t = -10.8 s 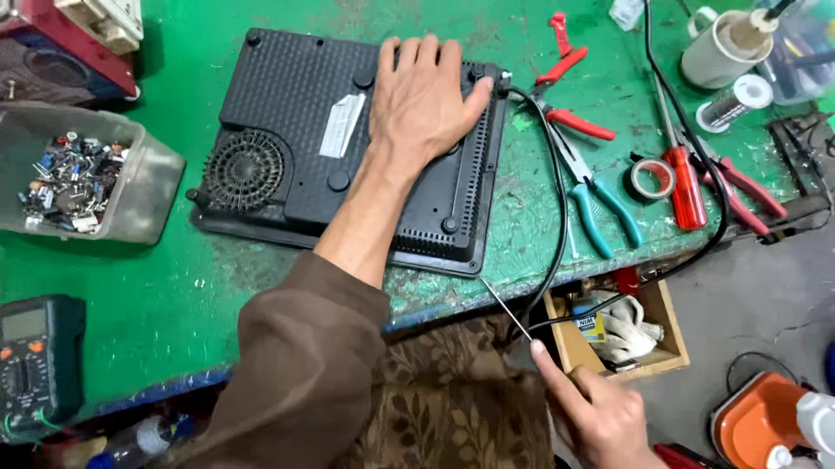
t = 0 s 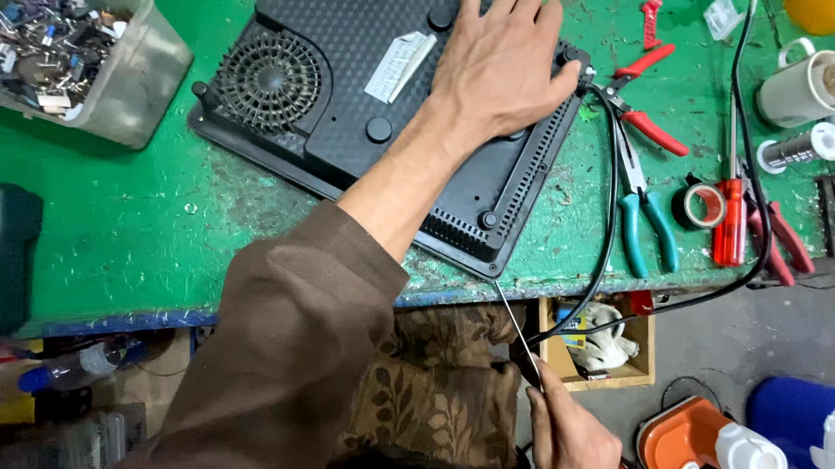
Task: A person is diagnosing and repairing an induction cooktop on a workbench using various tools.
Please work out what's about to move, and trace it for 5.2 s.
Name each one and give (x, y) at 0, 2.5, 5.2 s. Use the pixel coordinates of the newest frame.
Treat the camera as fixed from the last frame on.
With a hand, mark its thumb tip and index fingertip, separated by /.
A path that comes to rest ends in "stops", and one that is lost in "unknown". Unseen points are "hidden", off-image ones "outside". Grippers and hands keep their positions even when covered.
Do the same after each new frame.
green-handled screwdriver: (532, 362) hidden (575, 377)
left hand: (577, 60)/(546, 12) (577, 70)/(542, 34) (579, 69)/(542, 31)

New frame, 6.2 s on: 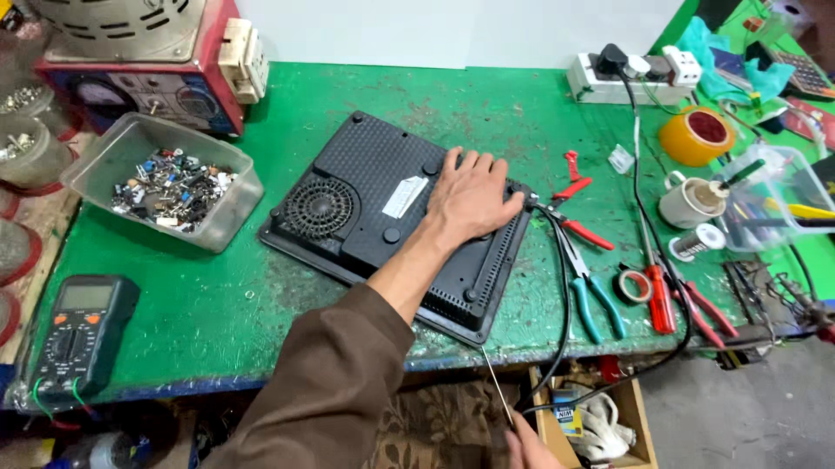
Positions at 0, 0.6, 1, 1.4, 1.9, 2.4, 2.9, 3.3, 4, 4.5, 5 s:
green-handled screwdriver: (505, 406) (521, 347) (532, 306) (514, 273) stops
thin metal file: hidden hidden hidden hidden hidden (573, 386) (509, 376) (496, 384) (501, 413) (503, 430) (506, 439)
left hand: (522, 194)/(499, 174) (523, 192)/(497, 175) (522, 197)/(498, 180) (522, 197)/(498, 179) (522, 198)/(496, 181) (528, 285)/(529, 257) (471, 339)/(496, 325) (462, 338)/(494, 350) (468, 363)/(484, 358) (472, 371)/(481, 361) (478, 390)/(483, 370)
right hand: (500, 432)/(502, 397) (553, 395)/(538, 385) (523, 324)/(539, 307) (564, 348)/(567, 329) (573, 345)/(590, 344) (574, 422)/(583, 428) (532, 449)/(537, 442) (527, 451)/(530, 447) outside/(525, 467) outside outside/(525, 462)

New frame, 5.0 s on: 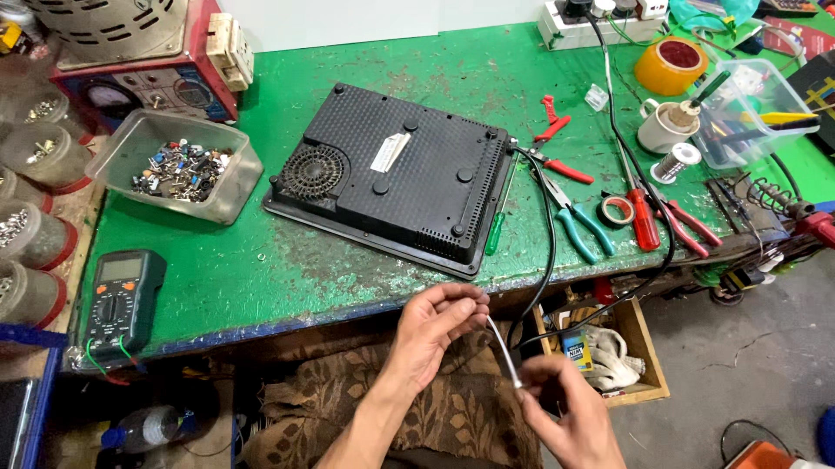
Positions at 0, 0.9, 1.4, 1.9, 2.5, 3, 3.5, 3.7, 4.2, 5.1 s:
thin metal file: (502, 348) (474, 321) (473, 327) (490, 308) (487, 301) (486, 296) (479, 296) stops
left hand: (472, 307)/(476, 291) (464, 317)/(474, 312) (468, 320)/(471, 313) (456, 304)/(456, 274) (442, 294)/(444, 268) (441, 294)/(444, 270) (439, 295)/(442, 274) (438, 295)/(442, 275) (438, 295)/(443, 276) (468, 306)/(473, 281)
right hand: (520, 394)/(524, 369) (484, 325)/(485, 321) (478, 333)/(480, 328) (498, 322)/(495, 314) (495, 308)/(493, 300) (493, 304)/(494, 298) (482, 304)/(484, 299) (480, 298)/(481, 295) (480, 307)/(484, 308) (482, 308)/(482, 304)

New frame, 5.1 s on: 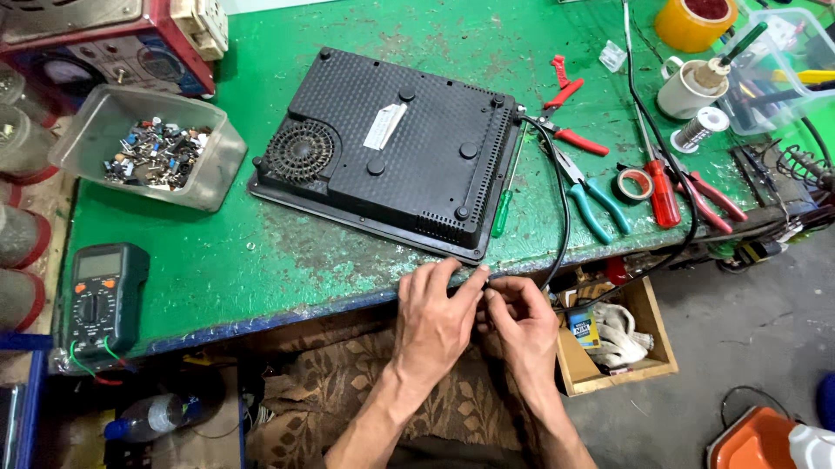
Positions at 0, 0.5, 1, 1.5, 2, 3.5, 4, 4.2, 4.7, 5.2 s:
thin metal file: (487, 283) (485, 280) (489, 283) (489, 312) (495, 325) (500, 294) (499, 294) (500, 295) (495, 291) (489, 288)
left hand: (477, 293)/(483, 266) (472, 289)/(474, 266) (461, 287)/(465, 268) (475, 304)/(478, 292) (490, 327)/(491, 324) (479, 305)/(494, 285) stops
right hand: (491, 294)/(491, 289) (490, 290)/(490, 287) (493, 299)/(495, 295) (504, 340)/(503, 328) (499, 331)/(496, 329) (511, 316)/(510, 313) (510, 316)/(508, 311) (509, 316)/(508, 311) (503, 307)/(502, 302) (495, 303)/(495, 298)

